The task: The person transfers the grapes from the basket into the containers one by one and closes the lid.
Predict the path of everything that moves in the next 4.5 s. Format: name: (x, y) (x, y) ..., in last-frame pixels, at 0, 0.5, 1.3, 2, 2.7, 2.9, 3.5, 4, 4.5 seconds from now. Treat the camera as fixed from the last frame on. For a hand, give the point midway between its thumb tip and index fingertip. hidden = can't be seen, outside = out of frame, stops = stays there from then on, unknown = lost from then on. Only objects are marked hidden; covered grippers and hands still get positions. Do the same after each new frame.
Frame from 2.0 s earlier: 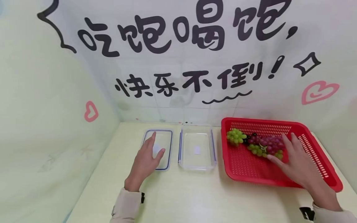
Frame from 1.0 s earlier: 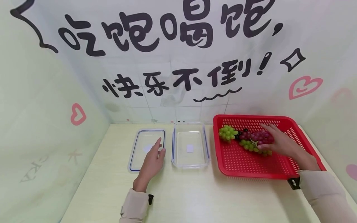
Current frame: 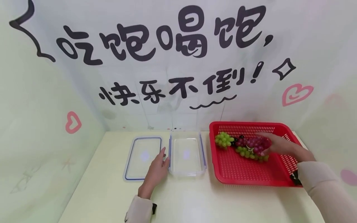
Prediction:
purple grape bunch: (259, 144) (257, 147) (257, 143) (258, 133) (256, 126) (254, 124) (240, 121) (220, 122) (204, 126)
right hand: (251, 144) (250, 149) (252, 145) (254, 136) (251, 124) (249, 120) (236, 115) (217, 115) (201, 119)

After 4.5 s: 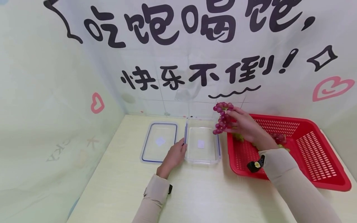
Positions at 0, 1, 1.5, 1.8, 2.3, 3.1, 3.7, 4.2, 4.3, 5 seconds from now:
purple grape bunch: (223, 117) (207, 121) (203, 122) (200, 125) (197, 129) (196, 133) (195, 135) stops
right hand: (220, 109) (204, 113) (201, 115) (197, 118) (194, 122) (193, 127) (192, 132) (193, 131) (193, 131) (195, 127)

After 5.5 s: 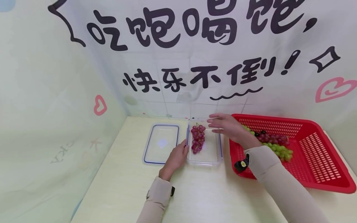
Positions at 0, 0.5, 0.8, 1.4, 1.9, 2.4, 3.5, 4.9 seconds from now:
green grape bunch: (248, 130) (248, 130) (248, 130) (248, 130) (243, 137) (244, 131) (249, 130) (252, 125)
right hand: (204, 119) (225, 113) (235, 113) (239, 126) (235, 131) (235, 127) (242, 122) (249, 114)

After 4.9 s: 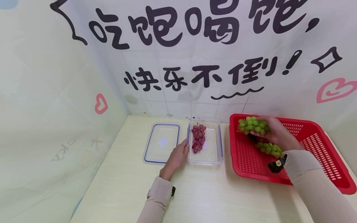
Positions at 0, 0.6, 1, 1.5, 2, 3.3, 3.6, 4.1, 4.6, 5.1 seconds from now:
green grape bunch: (253, 126) (250, 120) (247, 119) (243, 116) (236, 117) (222, 123) (218, 126) (216, 128) (214, 131) (210, 135)
right hand: (250, 115) (247, 110) (243, 109) (239, 108) (232, 109) (216, 116) (212, 120) (208, 122) (206, 124) (204, 127)

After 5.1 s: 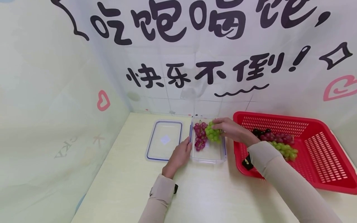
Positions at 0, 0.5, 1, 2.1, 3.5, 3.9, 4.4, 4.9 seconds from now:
right hand: (207, 124) (208, 123) (217, 118) (248, 111) unknown

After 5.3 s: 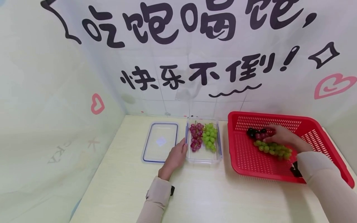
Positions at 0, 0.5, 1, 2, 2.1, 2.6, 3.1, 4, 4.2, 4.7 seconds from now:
dark red grape bunch: (265, 134) (267, 135) (266, 136) (264, 132) (264, 132) (262, 128) (260, 124) (246, 118) (238, 121) (228, 123)
right hand: (257, 134) (260, 139) (258, 139) (259, 133) (259, 132) (258, 127) (255, 121) (242, 115) (235, 117) (224, 119)

